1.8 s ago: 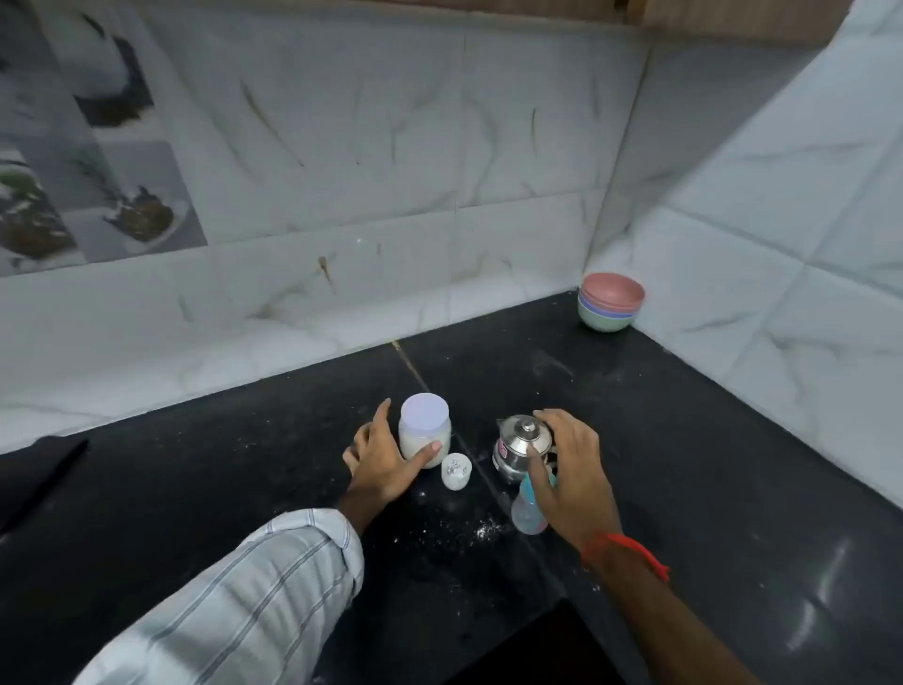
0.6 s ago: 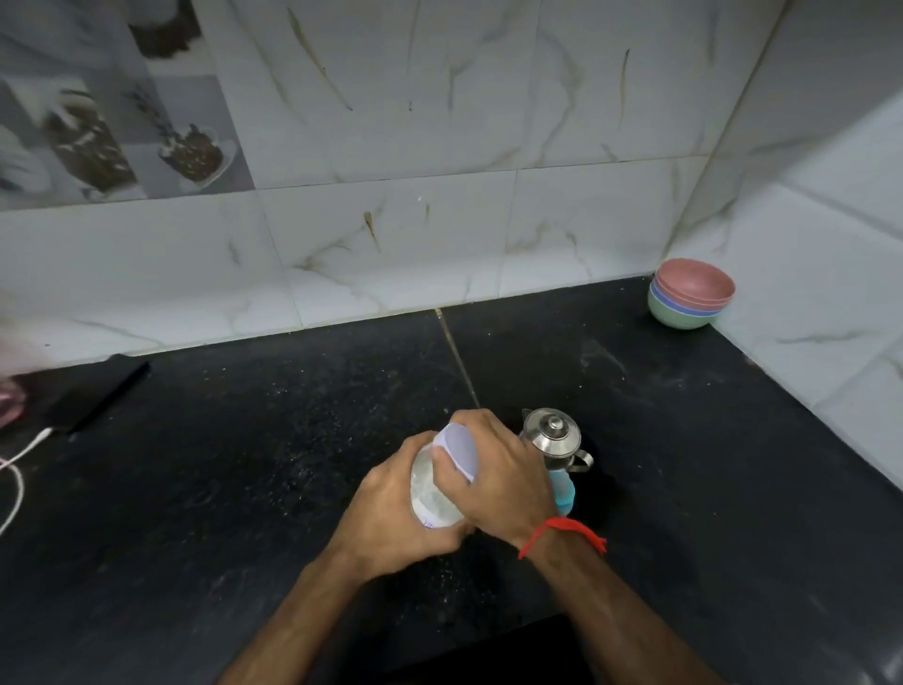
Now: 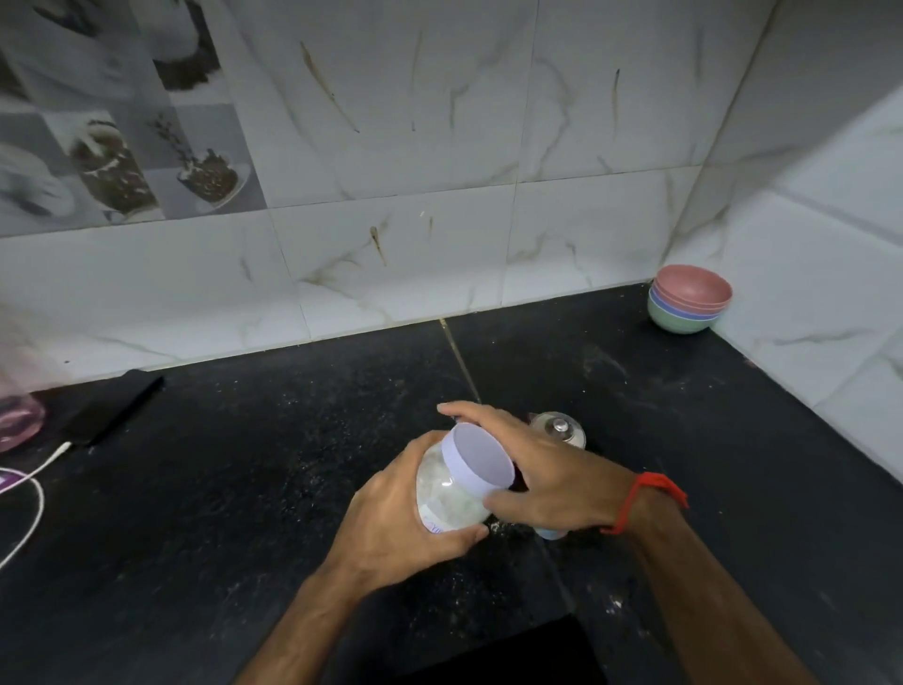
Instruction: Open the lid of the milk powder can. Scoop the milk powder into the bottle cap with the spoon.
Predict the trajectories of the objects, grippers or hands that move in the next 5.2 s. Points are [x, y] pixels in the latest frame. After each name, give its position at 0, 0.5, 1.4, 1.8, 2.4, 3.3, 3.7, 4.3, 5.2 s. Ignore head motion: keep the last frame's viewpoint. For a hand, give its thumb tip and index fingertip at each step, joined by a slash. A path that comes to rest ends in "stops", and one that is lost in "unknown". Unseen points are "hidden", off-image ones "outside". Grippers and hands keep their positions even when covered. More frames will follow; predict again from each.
clear jar of milk powder: [447, 496] [445, 494] [383, 470] [380, 462] [382, 452] stops
lavender jar lid: [478, 458] [497, 464] [427, 533] stops
small translucent bottle cap: [478, 459] [478, 459] [478, 459] [478, 459] [454, 447] [343, 491] [358, 490] [360, 489] [349, 480]
small mint green spoon: hidden hidden [399, 458] [399, 458] hidden hidden hidden hidden [394, 435]
left hand: [486, 544]/[457, 436] [470, 553]/[449, 443] [417, 505]/[373, 439] [414, 491]/[369, 432] [421, 486]/[380, 425] [367, 497]/[343, 466] [380, 494]/[362, 464] [386, 494]/[367, 461] [369, 485]/[350, 458]
right hand: [474, 498]/[441, 411] [492, 510]/[462, 440] [416, 564]/[442, 546] [458, 469]/[481, 433] [431, 450]/[460, 420] [387, 445]/[407, 420] [401, 439]/[406, 419] [387, 429]/[399, 417] [407, 427]/[423, 444]

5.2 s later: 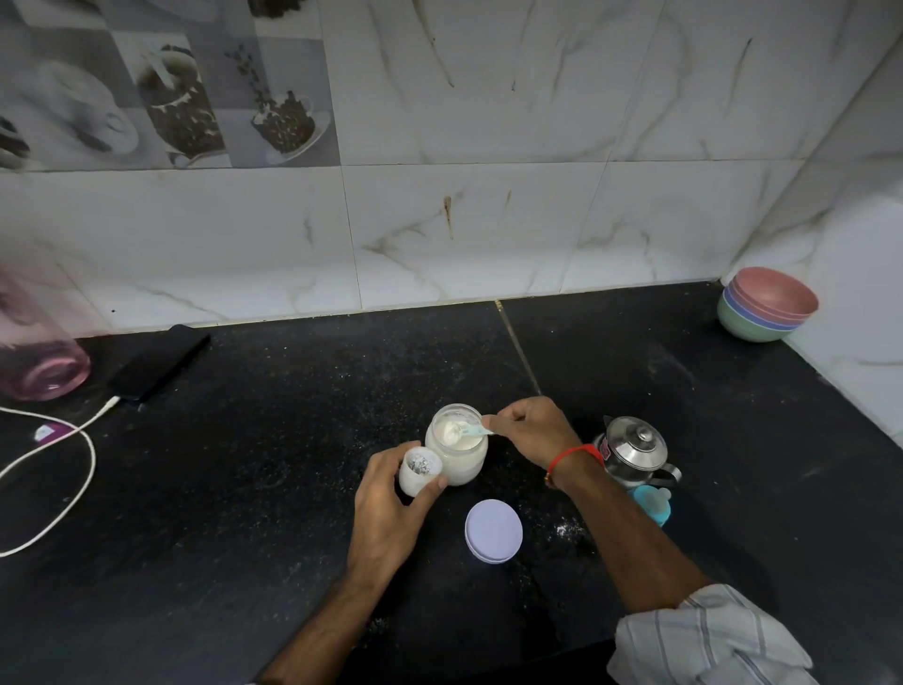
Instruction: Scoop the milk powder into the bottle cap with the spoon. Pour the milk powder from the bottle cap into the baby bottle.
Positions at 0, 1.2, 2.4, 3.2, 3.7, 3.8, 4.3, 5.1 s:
lavender jar lid: [494, 531] [494, 531] [494, 531] [494, 531] [494, 531] [494, 531] [496, 525] [615, 575]
small translucent bottle cap: [419, 470] [426, 466] [438, 458] [425, 465] [423, 477] [432, 481] [449, 513] [551, 531]
small mint green spoon: [473, 429] [476, 436] [452, 451] [482, 427] hidden hidden hidden [452, 435]
left hand: [443, 479]/[422, 448] [449, 475]/[427, 441] [463, 470]/[437, 433] [447, 477]/[422, 439] [446, 493]/[422, 453] [454, 498]/[431, 459] [470, 536]/[447, 495] [567, 558]/[549, 510]
right hand: [483, 421]/[499, 441] [490, 426]/[497, 441] [480, 458]/[482, 456] [506, 426]/[507, 426] [513, 436]/[516, 433] [515, 453]/[517, 445] [474, 548]/[492, 478] [610, 523]/[669, 478]

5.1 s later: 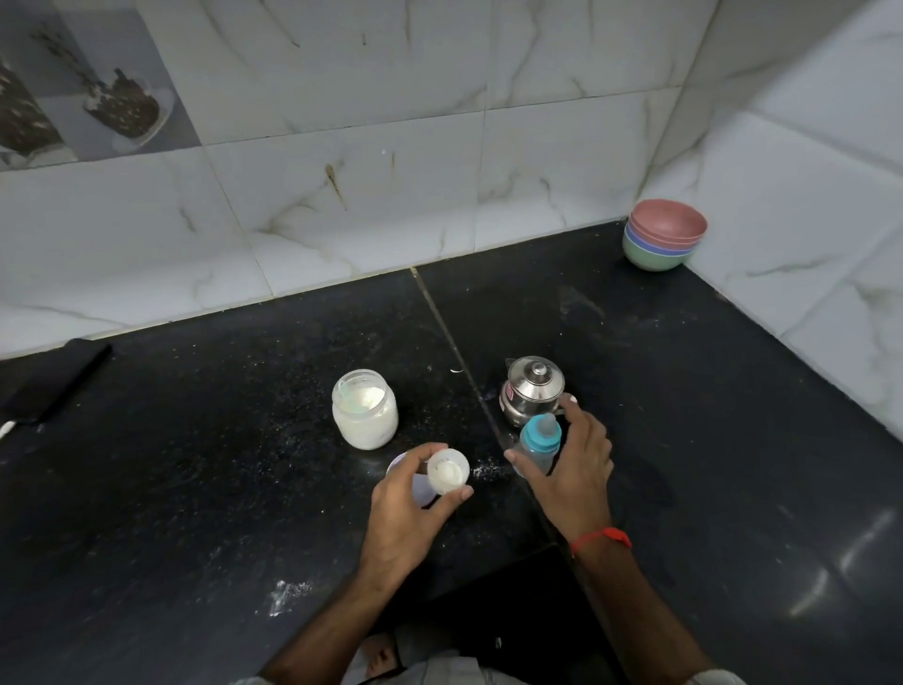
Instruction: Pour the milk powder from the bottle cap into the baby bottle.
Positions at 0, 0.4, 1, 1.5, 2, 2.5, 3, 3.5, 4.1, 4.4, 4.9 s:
small translucent bottle cap: [447, 470] [472, 487] [479, 487] [480, 490] [480, 490] [480, 490] [480, 490] [480, 490] [485, 457] [479, 430] [474, 418]
clear baby bottle: [532, 456] [531, 458] [530, 457] [517, 453] [497, 488] [468, 493] [404, 485] [397, 486] [414, 487] [441, 481] [454, 470]
teal ring with nipple: [542, 432] [542, 433] [544, 434] [553, 433] [548, 453] [504, 466] [548, 473] [530, 479] stops
left hand: [468, 493]/[448, 452] [487, 510]/[471, 467] [493, 506]/[477, 463] [528, 514]/[477, 430] [519, 511]/[520, 465] [489, 524]/[486, 483] [438, 501]/[415, 464] [437, 503]/[403, 460] [444, 498]/[416, 457] [467, 494]/[444, 453] [483, 480]/[459, 438]
right hand: [509, 455]/[561, 404] [525, 457]/[545, 414] [521, 456]/[546, 415] [519, 452]/[550, 413] [483, 449]/[492, 444] [477, 468]/[472, 409] [531, 483]/[541, 448] [500, 484]/[523, 422] [478, 484]/[484, 437] [495, 448]/[470, 400] [473, 444]/[455, 391]

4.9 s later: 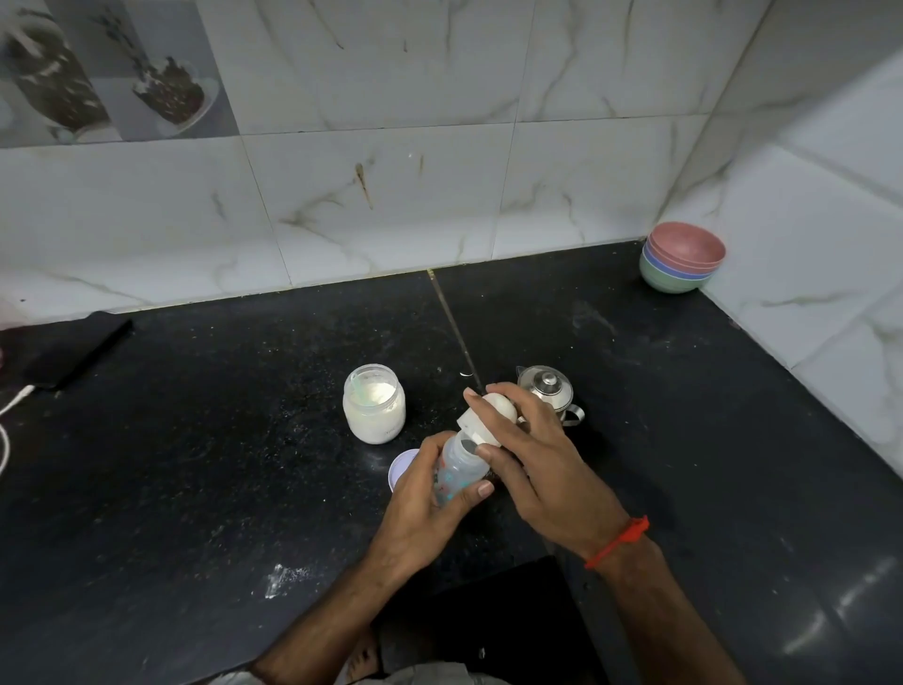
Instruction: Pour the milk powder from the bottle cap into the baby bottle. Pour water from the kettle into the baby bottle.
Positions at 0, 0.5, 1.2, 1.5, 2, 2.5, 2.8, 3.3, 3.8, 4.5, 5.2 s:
small translucent bottle cap: [487, 418] [486, 410] [483, 411] [486, 409] [495, 397] [485, 414] [485, 416] [483, 419] [516, 402] [482, 503] [487, 504]
clear baby bottle: [460, 469] [463, 460] [464, 460] [467, 459] [467, 452] [464, 459] [463, 463] [465, 464] [462, 457] [433, 460] [418, 457]
left hand: [488, 482]/[466, 439] [495, 470]/[469, 424] [498, 468]/[470, 423] [499, 468]/[473, 422] [496, 464]/[471, 415] [492, 469]/[468, 421] [493, 468]/[471, 421] [495, 468]/[470, 426] [489, 474]/[464, 429] [454, 470]/[433, 431] [444, 467]/[421, 425]
right hand: [483, 444]/[469, 391] [498, 436]/[474, 398] [506, 435]/[472, 405] [503, 439]/[475, 404] [505, 431]/[491, 385] [507, 438]/[469, 410] [508, 443]/[470, 416] [505, 446]/[470, 420] [511, 432]/[528, 374] [463, 525]/[484, 485] [541, 427]/[582, 401]

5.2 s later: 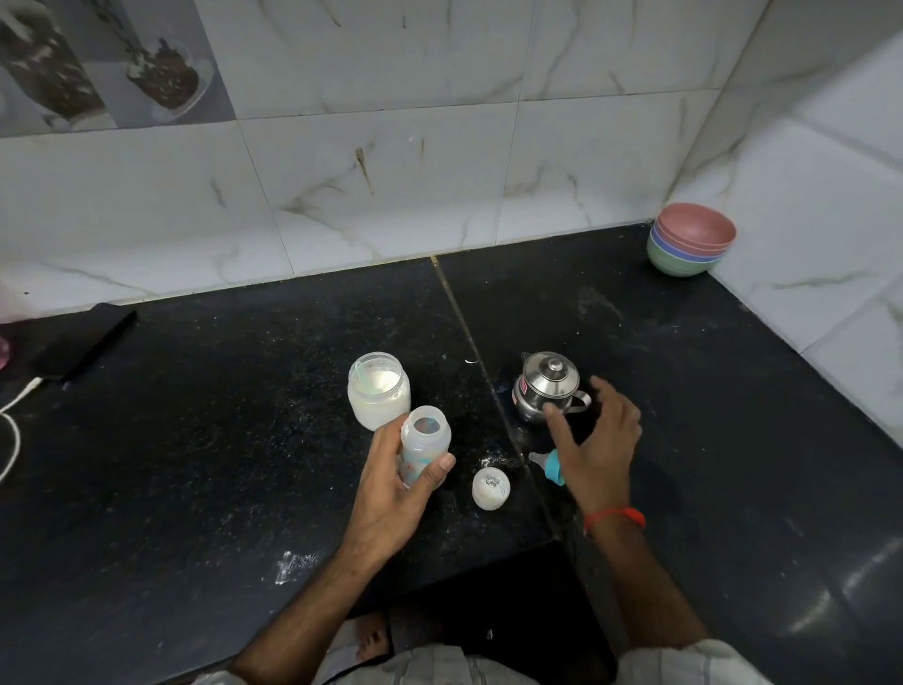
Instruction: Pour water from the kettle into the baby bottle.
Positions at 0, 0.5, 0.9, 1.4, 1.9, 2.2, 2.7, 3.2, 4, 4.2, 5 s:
clear baby bottle: [423, 445] [429, 434] [450, 421] [487, 425] [495, 437] [491, 442] stops
small steel kettle: [547, 387] [543, 383] [571, 374] [627, 353] [609, 399] [590, 429] hidden hidden hidden hidden hidden
left hand: [449, 454]/[426, 413] [454, 445]/[433, 406] [476, 434]/[456, 393] [512, 443]/[496, 400] [522, 453]/[505, 407] [515, 460]/[500, 412] [513, 466]/[496, 416] [507, 468]/[491, 420] [509, 460]/[493, 411] stops
right hand: [547, 414]/[588, 387] [564, 387]/[573, 409] [594, 370]/[601, 387] [615, 360]/[619, 376] [577, 382]/[596, 391] [564, 383]/[587, 396] [547, 385]/[569, 394] [547, 381]/[564, 386] [539, 371]/[554, 368] [538, 370]/[552, 363] [534, 371]/[542, 360]

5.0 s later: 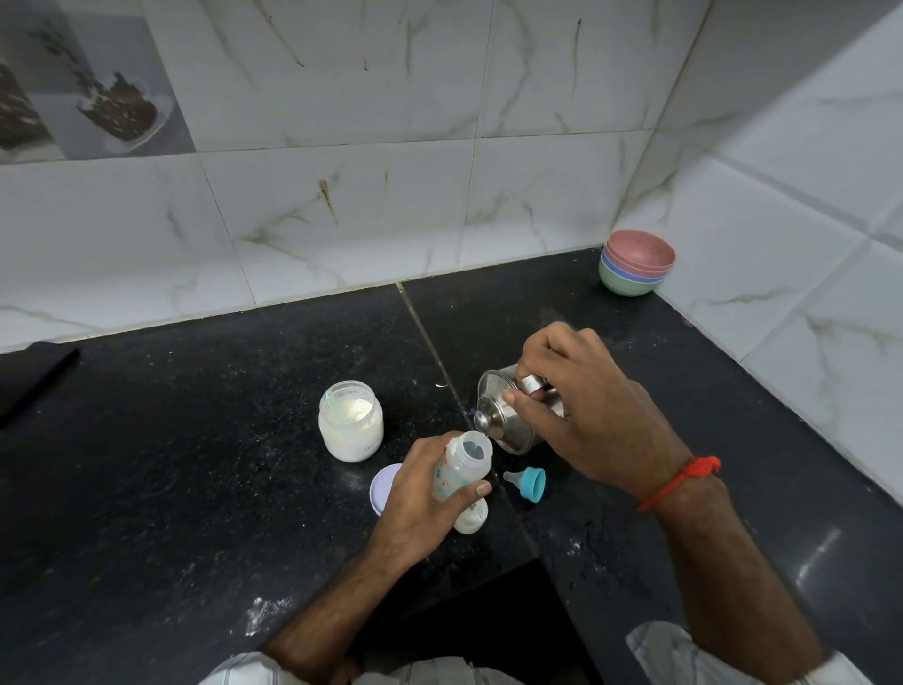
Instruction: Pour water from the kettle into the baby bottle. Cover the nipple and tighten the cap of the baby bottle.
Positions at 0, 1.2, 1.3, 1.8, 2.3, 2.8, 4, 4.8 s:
clear baby bottle: [463, 466] [465, 468] [466, 467] [462, 461] [452, 456] [428, 452] [439, 474] [496, 500]
teal ring with nipple: [528, 483] [528, 483] [528, 483] [528, 483] [528, 483] [528, 483] [526, 488] [523, 458]
small steel kettle: [514, 410] [511, 412] [511, 411] [517, 409] [535, 411] [541, 419] [549, 422] [549, 422]
left hand: [485, 482]/[466, 434] [488, 484]/[467, 436] [489, 483]/[470, 434] [486, 478]/[469, 431] [482, 472]/[458, 426] [451, 463]/[428, 425] [463, 489]/[439, 445] [531, 506]/[492, 454]
right hand: [509, 391]/[516, 381] [502, 394]/[510, 385] [501, 391]/[509, 385] [514, 390]/[533, 396] [558, 388]/[571, 405] [570, 414]/[574, 427] [511, 498]/[513, 469] [509, 474]/[513, 429]

